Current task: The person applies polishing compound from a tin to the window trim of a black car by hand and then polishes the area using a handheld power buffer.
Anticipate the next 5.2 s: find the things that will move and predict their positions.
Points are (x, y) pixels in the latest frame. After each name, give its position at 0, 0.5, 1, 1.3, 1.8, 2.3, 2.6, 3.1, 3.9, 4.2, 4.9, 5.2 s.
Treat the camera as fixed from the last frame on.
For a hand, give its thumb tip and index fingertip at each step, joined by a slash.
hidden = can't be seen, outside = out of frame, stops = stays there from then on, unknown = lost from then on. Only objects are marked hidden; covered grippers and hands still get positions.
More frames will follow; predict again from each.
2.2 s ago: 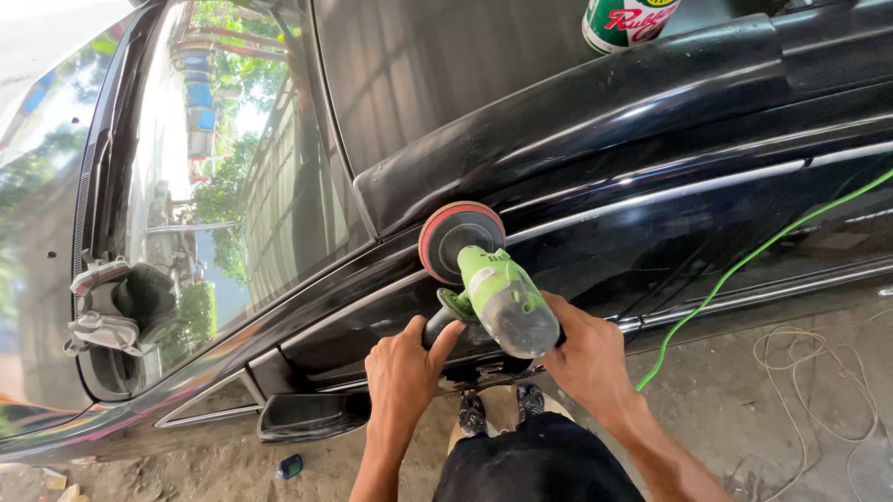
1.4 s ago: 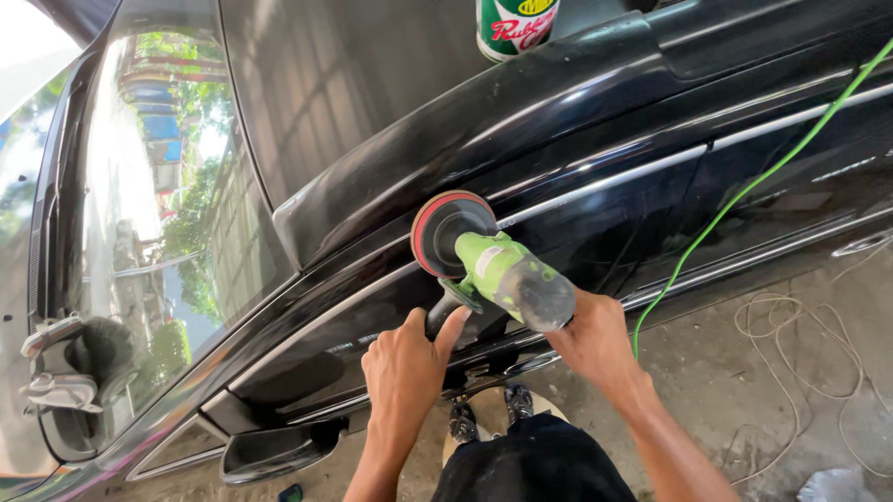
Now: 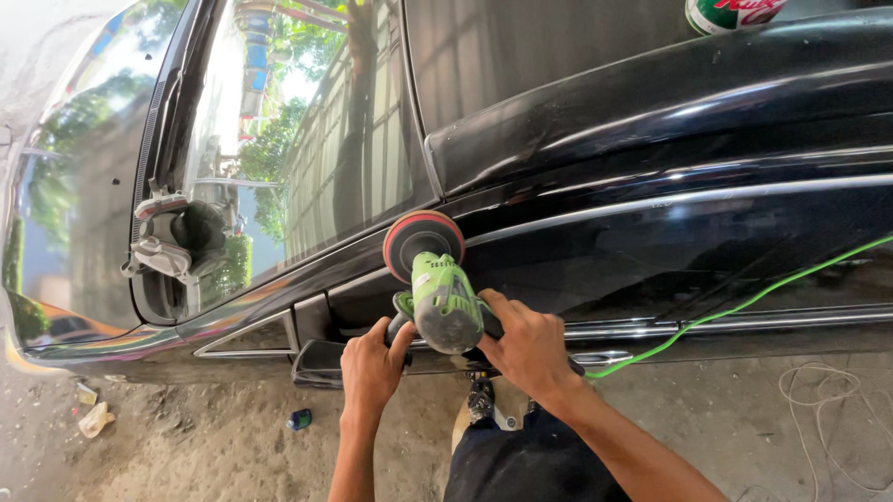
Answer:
green corded power buffer with red-rimmed pad: (438, 287) (424, 272) (441, 256) (500, 244) (609, 223) (754, 197) (831, 190) (809, 227) (836, 261) (726, 269) (502, 295) (452, 299)
left hand: (413, 323)/(393, 340) (397, 310)/(382, 331) (414, 297)/(405, 331) (465, 286)/(442, 318) (562, 265)/(517, 308) (694, 234)/(625, 268) (782, 222)/(694, 251) (762, 253)/(680, 270) (794, 286)/(710, 288) (683, 301)/(617, 310) (472, 330)/(439, 343) (428, 334)/(404, 342)
right hand: (471, 334)/(483, 292) (449, 316)/(472, 285) (465, 294)/(501, 289) (529, 285)/(565, 286) (634, 273)/(674, 277) (769, 251)/(790, 258) (837, 245)/(865, 273) (800, 285)/(816, 284) (819, 308)/(835, 290) (725, 320)/(733, 303) (534, 340)/(543, 301) (490, 344)/(498, 299)

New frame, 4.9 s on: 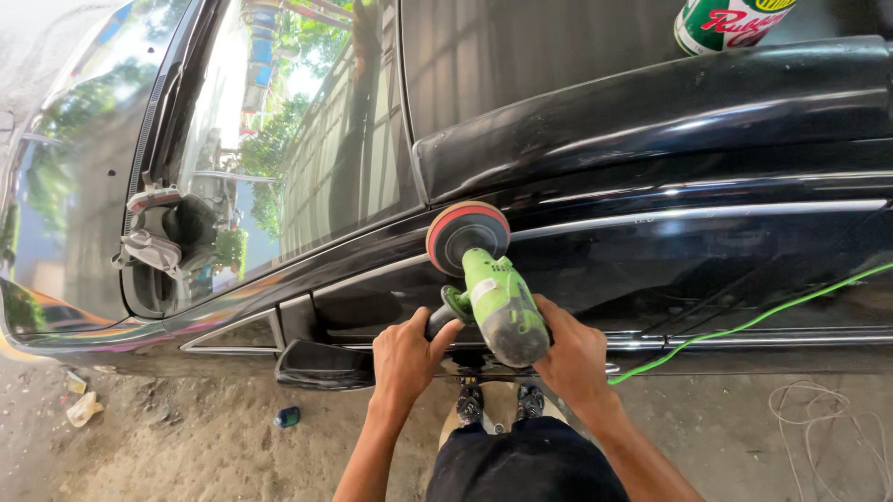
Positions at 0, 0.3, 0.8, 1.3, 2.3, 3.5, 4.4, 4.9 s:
green corded power buffer with red-rimmed pad: (491, 289) (442, 291) (522, 273) (694, 268) outside (516, 285) (502, 265) (534, 259)
left hand: (459, 322)/(426, 333) (416, 324)/(392, 331) (485, 313)/(449, 325) (654, 300)/(588, 311) outside/(795, 293) (486, 322)/(451, 331) (465, 304)/(435, 329) (497, 300)/(465, 326)
right hand: (520, 336)/(531, 297) (477, 337)/(487, 292) (563, 322)/(570, 283) (697, 327)/(707, 313) outside (554, 339)/(562, 299) (528, 318)/(545, 290) (561, 310)/(583, 289)

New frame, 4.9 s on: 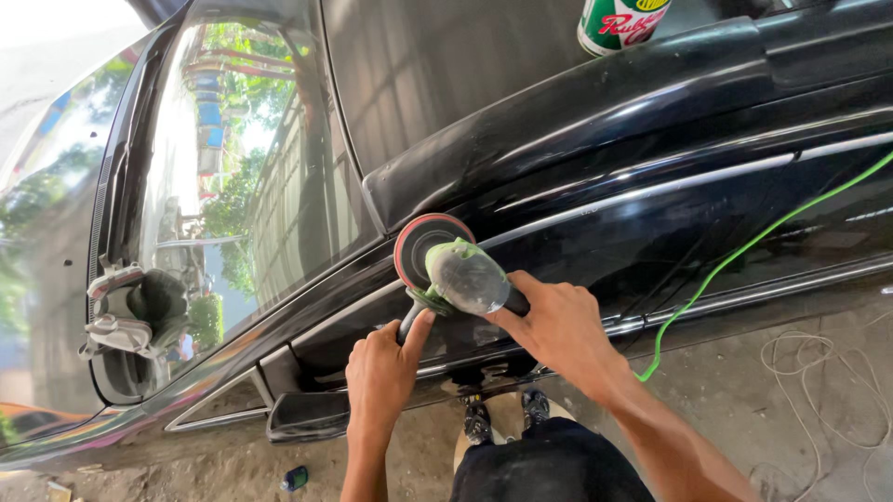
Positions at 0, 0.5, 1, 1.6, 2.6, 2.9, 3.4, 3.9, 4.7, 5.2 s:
green corded power buffer with red-rimmed pad: (456, 269) (589, 208) (650, 212) (550, 245) (547, 259) (528, 273) (414, 307) (399, 308) (313, 344) (283, 359)
left hand: (429, 315)/(408, 347) (551, 251)/(507, 286) (609, 244)/(554, 274) (518, 285)/(478, 310) (513, 298)/(470, 323) (496, 312)/(456, 335) (397, 347)/(378, 370) (381, 348)/(363, 373) (308, 381)/(312, 390) (283, 394)/(298, 413)
right hand: (487, 312)/(507, 287) (608, 254)/(633, 246) (660, 261)/(684, 263) (578, 291)/(589, 266) (571, 305)/(584, 280) (555, 319)/(567, 292) (452, 346)/(458, 308) (432, 347)/(435, 314) (348, 375)/(350, 332) (310, 386)/(323, 347)

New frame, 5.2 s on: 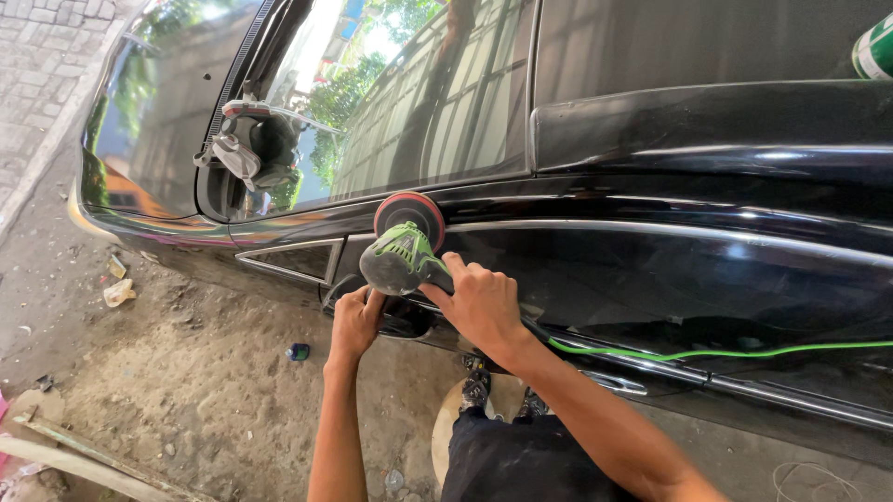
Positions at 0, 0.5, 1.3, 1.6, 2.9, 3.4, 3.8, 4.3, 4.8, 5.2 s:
green corded power buffer with red-rimmed pad: (399, 251) (468, 249) (414, 263) (409, 263) (366, 244) (354, 241) (369, 246) (380, 246) (392, 237) (409, 228)
left hand: (381, 282)/(382, 305) (440, 282)/(427, 300) (398, 295)/(399, 317) (391, 294)/(390, 316) (352, 280)/(360, 313) (341, 278)/(348, 314) (352, 281)/(360, 320) (364, 282)/(369, 318) (375, 272)/(376, 314) (390, 262)/(387, 306)
right hand: (422, 287)/(446, 257) (489, 292)/(511, 270) (440, 303)/(452, 268) (434, 305)/(446, 269) (392, 285)/(408, 249) (378, 282)/(395, 245) (392, 285)/(411, 250) (404, 286)/(421, 253) (416, 277)/(435, 245) (436, 268)/(453, 236)

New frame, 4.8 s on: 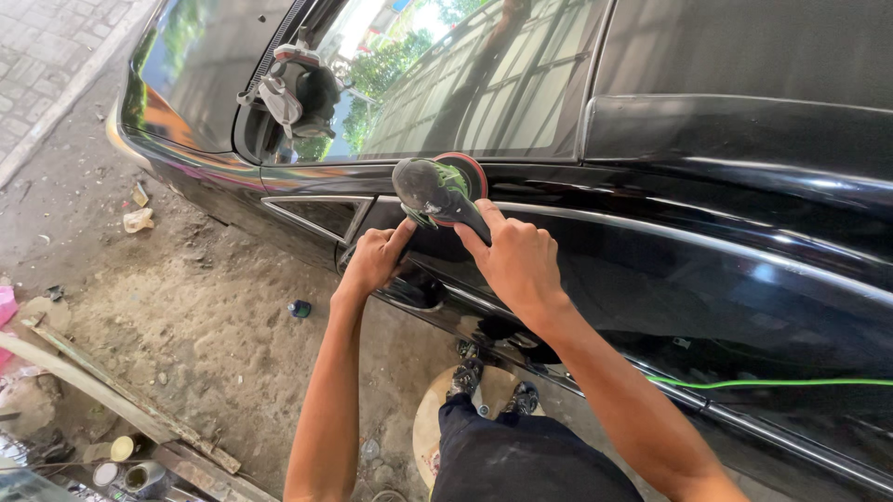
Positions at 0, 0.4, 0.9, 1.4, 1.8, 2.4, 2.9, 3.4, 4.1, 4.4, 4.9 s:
green corded power buffer with red-rimmed pad: (437, 188) (457, 182) (526, 169) (483, 173) (424, 192) (463, 220) (422, 213) (501, 222) (387, 206) (420, 208) (509, 210)
left hand: (410, 221)/(401, 263) (428, 213)/(414, 256) (485, 203)/(466, 240) (448, 209)/(433, 252) (402, 225)/(402, 264) (434, 250)/(427, 276) (401, 246)/(400, 265) (466, 249)/(447, 266) (368, 237)/(370, 256) (396, 240)/(394, 263) (474, 241)/(455, 259)
right hand: (456, 229)/(479, 203) (479, 224)/(501, 197) (551, 213)/(570, 187) (508, 218)/(527, 191) (447, 230)/(469, 202) (484, 266)/(503, 233) (444, 256)/(462, 226) (519, 271)/(542, 241) (403, 243)/(421, 214) (436, 250)/(457, 222) (532, 263)/(551, 235)

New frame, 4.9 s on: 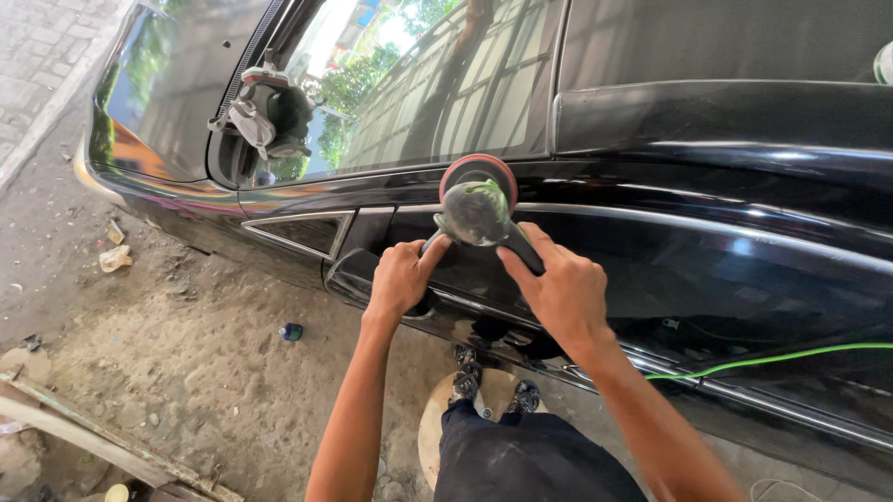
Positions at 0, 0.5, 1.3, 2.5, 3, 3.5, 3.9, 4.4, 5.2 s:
green corded power buffer with red-rimmed pad: (476, 205) (537, 193) (476, 182) (411, 190) (390, 196) (370, 221) (455, 228) (376, 224) (552, 220)
left hand: (446, 238)/(431, 259) (497, 227)/(463, 260) (445, 223)/(430, 261) (395, 232)/(391, 260) (375, 232)/(378, 271) (354, 254)/(360, 271) (427, 256)/(419, 271) (365, 258)/(366, 272) (513, 248)/(478, 269)
right hand: (501, 253)/(517, 224) (561, 245)/(583, 216) (501, 226)/(515, 200) (437, 225)/(453, 201) (413, 229)/(434, 201) (391, 253)/(410, 221) (474, 271)/(493, 240) (399, 257)/(414, 230) (574, 275)/(595, 244)

